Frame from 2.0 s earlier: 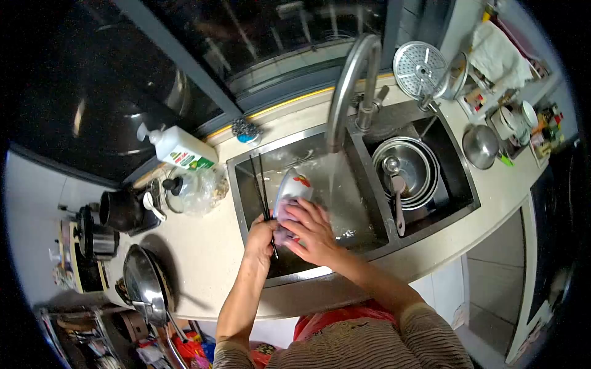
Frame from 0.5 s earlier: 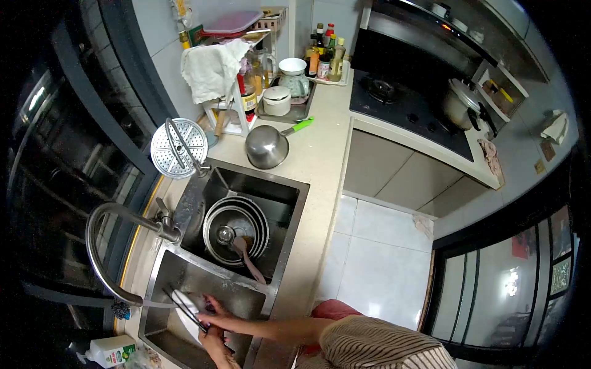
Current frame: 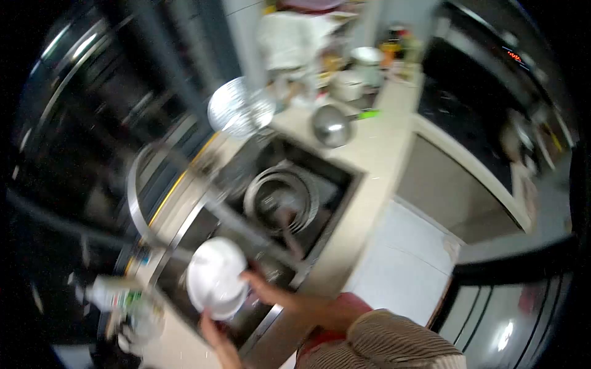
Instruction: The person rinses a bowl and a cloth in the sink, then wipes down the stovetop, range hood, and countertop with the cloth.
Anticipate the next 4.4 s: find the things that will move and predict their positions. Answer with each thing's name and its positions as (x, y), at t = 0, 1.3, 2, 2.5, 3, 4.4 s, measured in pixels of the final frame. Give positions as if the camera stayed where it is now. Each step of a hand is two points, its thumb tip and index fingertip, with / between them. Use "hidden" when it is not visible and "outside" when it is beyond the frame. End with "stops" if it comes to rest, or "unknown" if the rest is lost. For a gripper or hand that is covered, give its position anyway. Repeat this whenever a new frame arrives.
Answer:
white bowl: (218, 277) (219, 307) (211, 286) (194, 291) (213, 302) (224, 278)
pair of black chopsticks: hidden (183, 292) (201, 314) (195, 316) (188, 318) (200, 298)
purple cloth: (252, 280) (187, 281) (241, 277) (245, 294) (212, 276) (253, 270)
left hand: (206, 309)/(211, 307) (202, 316)/(193, 309) (228, 310)/(229, 309) (205, 314)/(207, 310) (220, 323)/(210, 318) (232, 306)/(231, 302)
right hand: (239, 277)/(239, 263) (196, 293)/(189, 293) (234, 272)/(227, 263) (232, 278)/(225, 284) (207, 275)/(207, 273) (231, 257)/(220, 260)

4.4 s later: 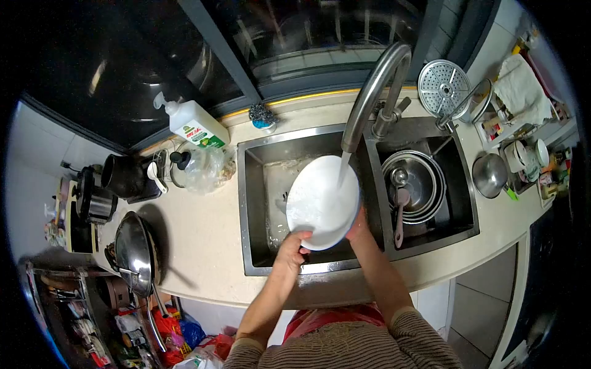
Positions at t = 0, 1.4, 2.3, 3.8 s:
white bowl: (323, 202) (308, 181) (304, 195) (291, 186)
pair of black chopsticks: (284, 199) (259, 181) (260, 181) (248, 177)
purple cloth: (356, 220) (333, 199) (328, 191) (347, 219)
left hand: (308, 231)/(307, 226) (291, 210)/(282, 200) (285, 221)/(282, 211) (257, 207)/(250, 187)
right hand: (351, 192)/(336, 185) (326, 203)/(331, 194) (328, 198)/(334, 188) (347, 212)/(349, 207)

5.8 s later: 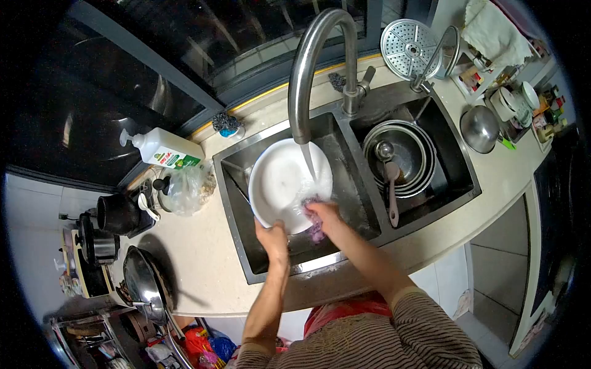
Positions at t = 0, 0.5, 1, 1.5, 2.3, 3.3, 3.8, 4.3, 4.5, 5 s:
white bowl: (290, 185) (287, 186) (307, 206) (286, 190) (214, 230) (189, 247) stops
pair of black chopsticks: (242, 192) (237, 166) (264, 192) (234, 181) (166, 239) (174, 244) (185, 247) stops
purple cloth: (315, 220) (308, 216) (322, 217) (335, 217) (321, 202) (309, 197) (307, 205) (328, 207) (325, 208) (241, 171)
left hand: (279, 221)/(268, 208) (284, 219)/(268, 209) (284, 227)/(287, 226) (256, 217)/(254, 205) (194, 256)/(192, 250) (188, 262)/(178, 253) (307, 191)/(317, 190) (318, 188)/(325, 187) (332, 203)/(328, 193) (247, 196)/(246, 183)
right hand: (307, 206)/(308, 200) (305, 207)/(305, 201) (329, 158)/(322, 164) (338, 196)/(329, 201) (312, 181)/(314, 183) (313, 181)/(315, 174) (305, 215)/(304, 209) (318, 188)/(317, 180) (320, 188)/(317, 178) (292, 213)/(292, 205)

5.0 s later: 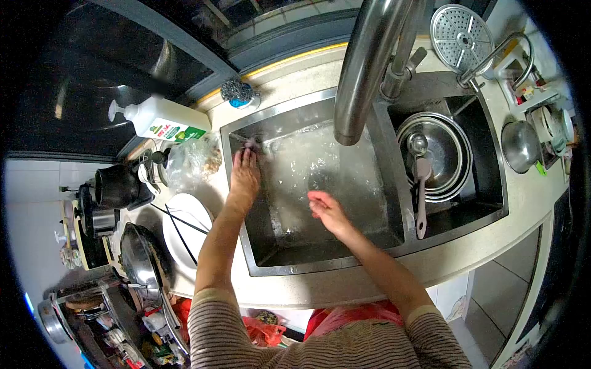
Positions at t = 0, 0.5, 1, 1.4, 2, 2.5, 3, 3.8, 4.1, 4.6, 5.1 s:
purple cloth: (252, 148) (302, 247) (396, 200) (369, 145) (343, 187) (364, 206) (325, 195) (351, 227) (360, 240) (147, 163) (133, 124)
steel faucet lever: (416, 58) (416, 58) (416, 58) (416, 58) (414, 63) hidden hidden (407, 67) stops
left hand: (257, 177)/(257, 161) (304, 253)/(306, 249) (405, 215)/(403, 200) (360, 133)/(363, 130) (336, 167)/(346, 181) (366, 202)/(361, 189) (344, 210)/(335, 192) (330, 289)/(336, 271) (353, 237)/(350, 226) (125, 160)/(137, 145) (120, 126)/(126, 113)
right hand: (308, 204)/(308, 194) (347, 198)/(346, 188) (411, 192)/(406, 187) (417, 140)/(412, 133) (410, 76)/(408, 68) (363, 193)/(360, 183) (318, 187)/(316, 185) (357, 289)/(354, 278) (369, 240)/(368, 235) (160, 142)/(151, 126) (122, 120)/(105, 119)

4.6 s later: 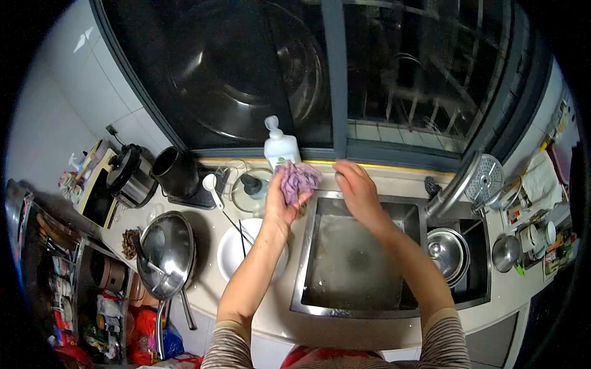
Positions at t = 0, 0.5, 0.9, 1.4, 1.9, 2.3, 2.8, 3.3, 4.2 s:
purple cloth: (298, 182) (274, 144) (275, 151) (433, 315) (509, 361) hidden (543, 303) (535, 315) hidden
left hand: (283, 167)/(295, 164) (261, 136)/(272, 132) (261, 142)/(272, 137) (441, 299)/(444, 307) (516, 349)/(514, 354) unknown
right hand: (341, 178)/(339, 165) (282, 137)/(266, 123) (282, 142)/(273, 119) (447, 309)/(436, 303) unknown

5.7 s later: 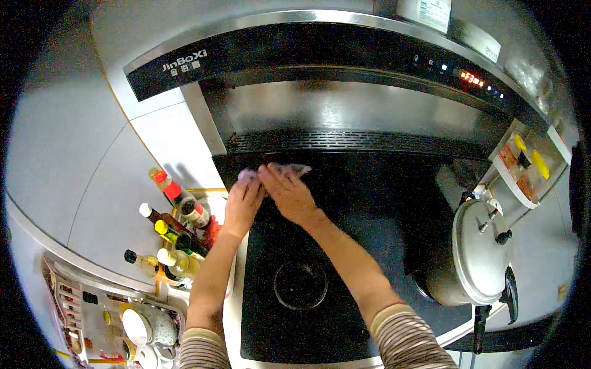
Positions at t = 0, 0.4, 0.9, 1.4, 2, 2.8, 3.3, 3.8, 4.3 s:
purple cloth: (274, 173) (347, 172) (362, 170) (282, 200) (361, 197) (252, 198) (306, 222) (373, 217) (410, 160)
left hand: (262, 194)/(261, 181) (341, 187)/(347, 172) (350, 186)/(359, 171) (271, 218)/(282, 206) (361, 213)/(372, 198) (252, 210)/(250, 202) (309, 225)/(299, 225) (372, 224)/(373, 220) (389, 182)/(397, 166)
right hand: (275, 192)/(263, 172) (357, 183)/(355, 169) (354, 178)/(373, 161) (303, 211)/(290, 201) (369, 200)/(367, 188) (253, 208)/(248, 202) (320, 223)/(316, 223) (390, 222)/(388, 213) (404, 163)/(422, 150)

